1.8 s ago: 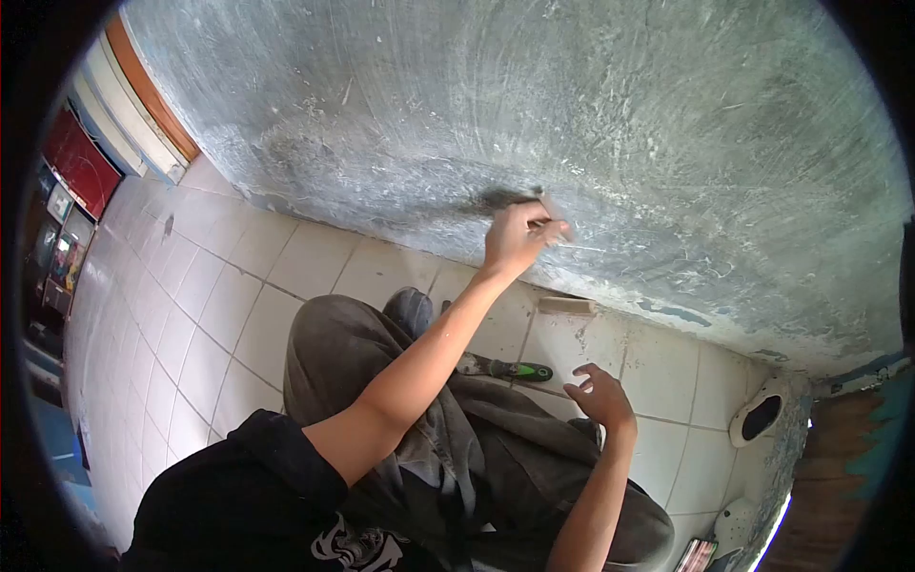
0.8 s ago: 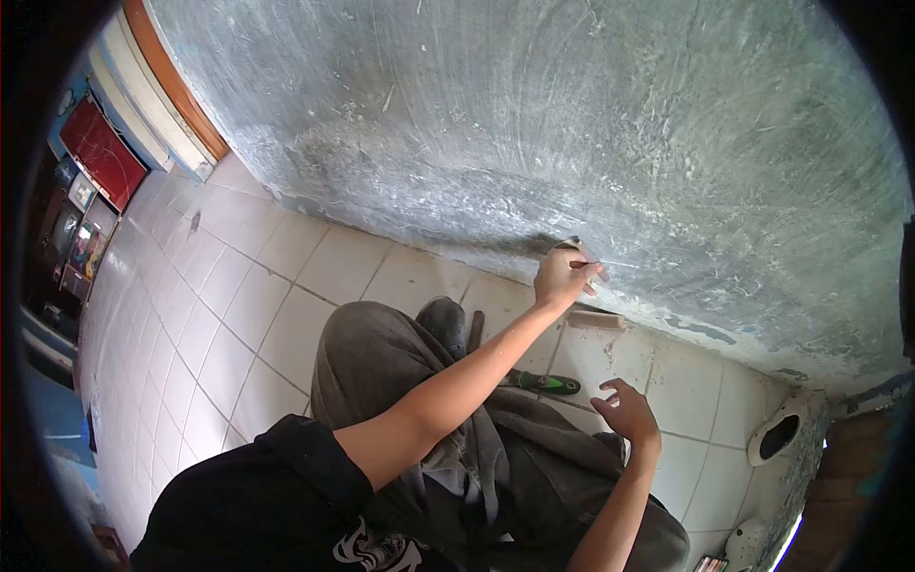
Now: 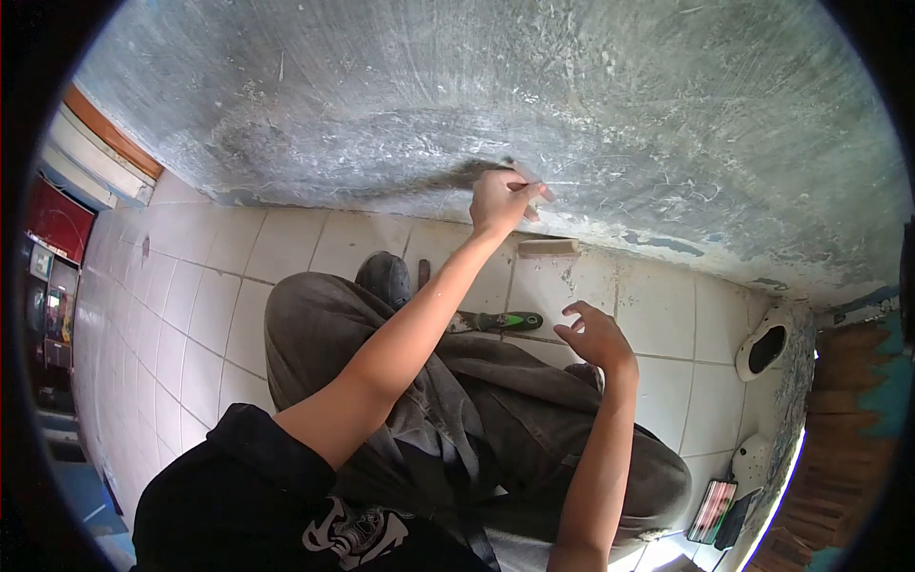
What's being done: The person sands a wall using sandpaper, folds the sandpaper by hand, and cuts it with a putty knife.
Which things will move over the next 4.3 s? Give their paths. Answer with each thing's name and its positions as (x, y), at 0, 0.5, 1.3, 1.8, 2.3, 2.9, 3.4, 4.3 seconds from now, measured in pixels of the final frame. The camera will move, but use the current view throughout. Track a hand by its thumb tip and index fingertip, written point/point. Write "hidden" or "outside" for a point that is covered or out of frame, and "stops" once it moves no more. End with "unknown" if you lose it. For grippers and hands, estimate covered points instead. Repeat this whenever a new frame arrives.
folded brown sandpaper: (525, 182) (591, 264) (603, 253) (605, 261) (610, 276) (622, 269) (652, 215) (650, 219)
left hand: (542, 185)/(542, 197) (591, 263)/(587, 272) (584, 261)/(577, 245) (580, 264)/(571, 250) (598, 314)/(611, 267) (598, 284)/(606, 253) (576, 275)/(576, 254) (571, 282)/(575, 265)
right hand: (558, 330)/(568, 316) (613, 272)/(600, 269) (613, 270)/(628, 270) (609, 272)/(622, 275) (617, 267)/(615, 273) (631, 259)/(622, 267) (662, 212)/(662, 219) (657, 214)/(657, 218)

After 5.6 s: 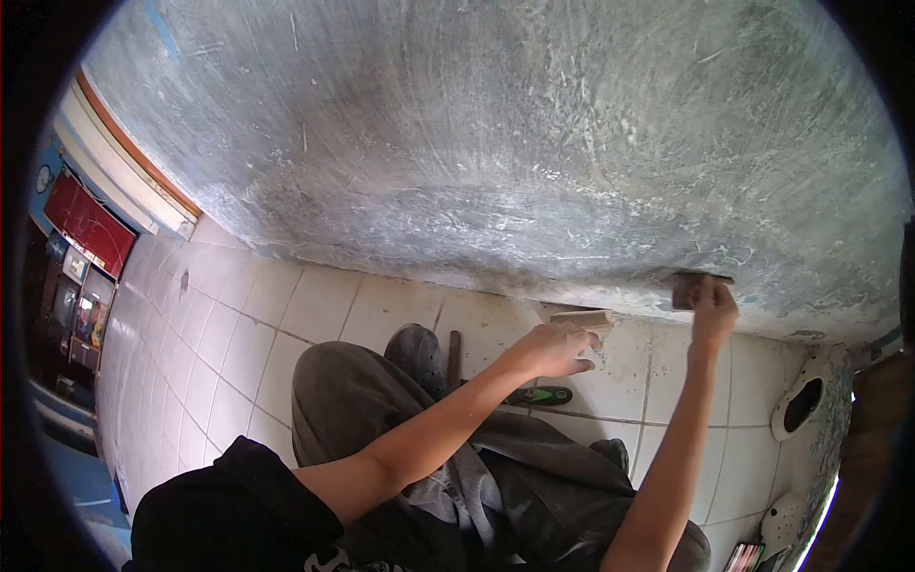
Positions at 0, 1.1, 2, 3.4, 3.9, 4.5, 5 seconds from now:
folded brown sandpaper: (695, 289) (712, 278) (702, 272) (714, 279) (635, 261) (647, 259) (652, 264)
right hand: (705, 277)/(698, 286) (723, 265)/(713, 273) (712, 260)/(705, 271) (721, 267)/(717, 273) (651, 250)/(649, 260) (666, 250)/(659, 251) (674, 251)/(667, 250)

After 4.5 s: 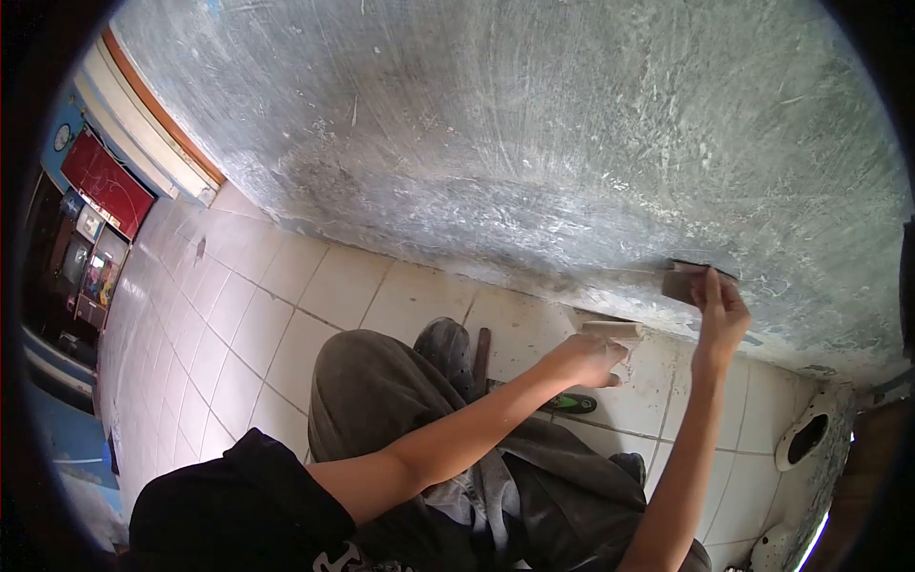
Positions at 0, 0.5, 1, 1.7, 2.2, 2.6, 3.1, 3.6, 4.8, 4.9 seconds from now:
folded brown sandpaper: (692, 280) (696, 285) (691, 280) (690, 280) (665, 288) (685, 333) (658, 379) (642, 368) (628, 322) (630, 318)
left hand: (616, 382)/(615, 358) (615, 382)/(614, 356) (612, 383)/(609, 354) (613, 385)/(612, 358) (640, 348)/(645, 333) (671, 319)/(681, 328) (676, 358)/(676, 351) (664, 352)/(655, 351) (623, 306)/(629, 312) (628, 304)/(635, 309)
right hand: (712, 274)/(703, 274) (719, 276)/(711, 274) (710, 273)/(703, 272) (710, 274)/(703, 276) (672, 285)/(665, 289) (715, 319)/(696, 332) (671, 377)/(664, 377) (656, 367)/(661, 361) (695, 355)/(697, 352) (690, 354)/(692, 352)

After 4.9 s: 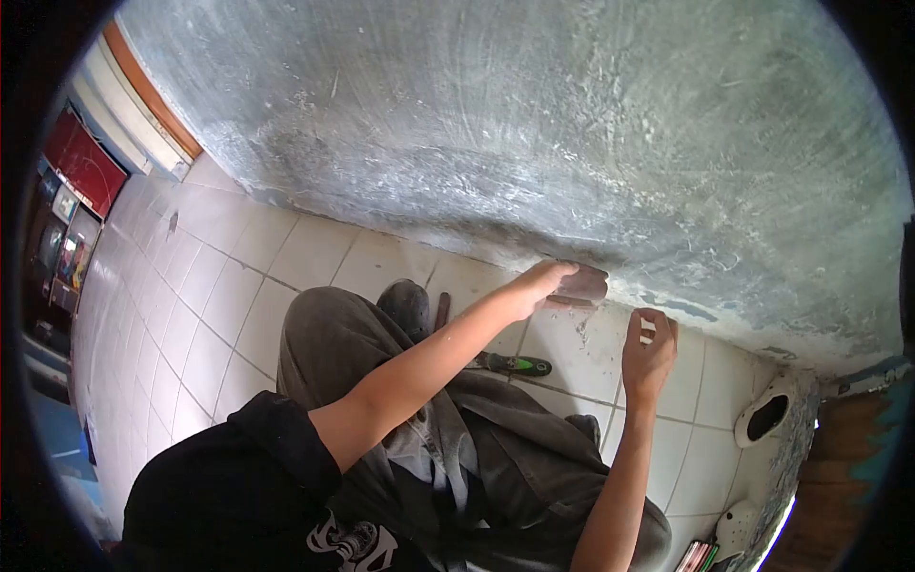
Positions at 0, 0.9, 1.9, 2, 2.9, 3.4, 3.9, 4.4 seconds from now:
folded brown sandpaper: (582, 283) (583, 250) (603, 290) (604, 290) (618, 289) (621, 291) (609, 298) (609, 293)
left hand: (579, 269)/(587, 276) (573, 229)/(585, 238) (599, 281)/(604, 280) (602, 290)/(608, 286) (612, 275)/(613, 279) (628, 283)/(626, 284) (624, 288)/(620, 292) (603, 279)/(606, 279)
right hand: (638, 316)/(641, 315) (579, 374)/(586, 364) (580, 372)/(588, 361) (583, 372)/(590, 361) (567, 393)/(576, 363) (565, 397)/(575, 367) (571, 394)/(583, 365) (567, 385)/(580, 360)

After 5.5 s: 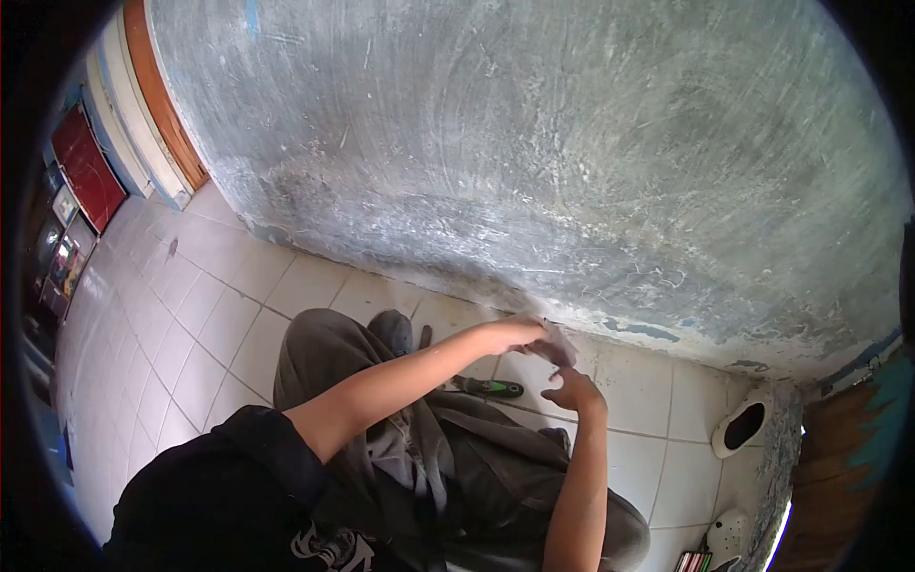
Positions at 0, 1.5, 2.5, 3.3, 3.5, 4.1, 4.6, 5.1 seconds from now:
folded brown sandpaper: (555, 346) (549, 347) (550, 332) (544, 335) stops
right hand: (539, 397)/(552, 381) (564, 359)/(569, 357) (558, 347)/(563, 343) (561, 345)/(562, 339) (558, 345)/(559, 338) (556, 350)/(561, 341) stops

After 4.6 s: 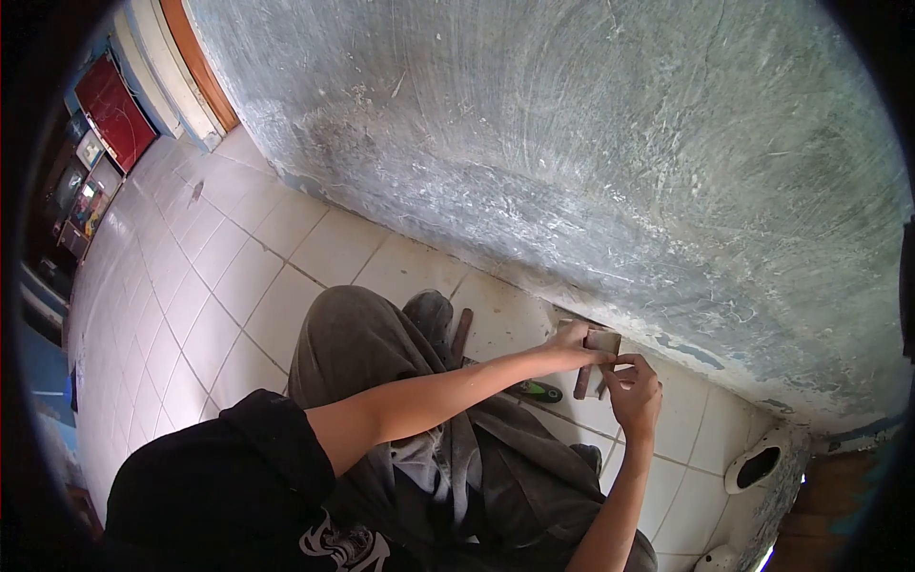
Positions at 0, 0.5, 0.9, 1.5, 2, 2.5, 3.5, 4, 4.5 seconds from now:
left hand: (609, 357)/(606, 357) (614, 359)/(612, 358) (611, 355)/(611, 354) (616, 356)/(615, 356) (612, 349)/(611, 340) (610, 358)/(609, 343) (608, 366)/(609, 347) (608, 366)/(614, 343) (610, 367)/(620, 342)

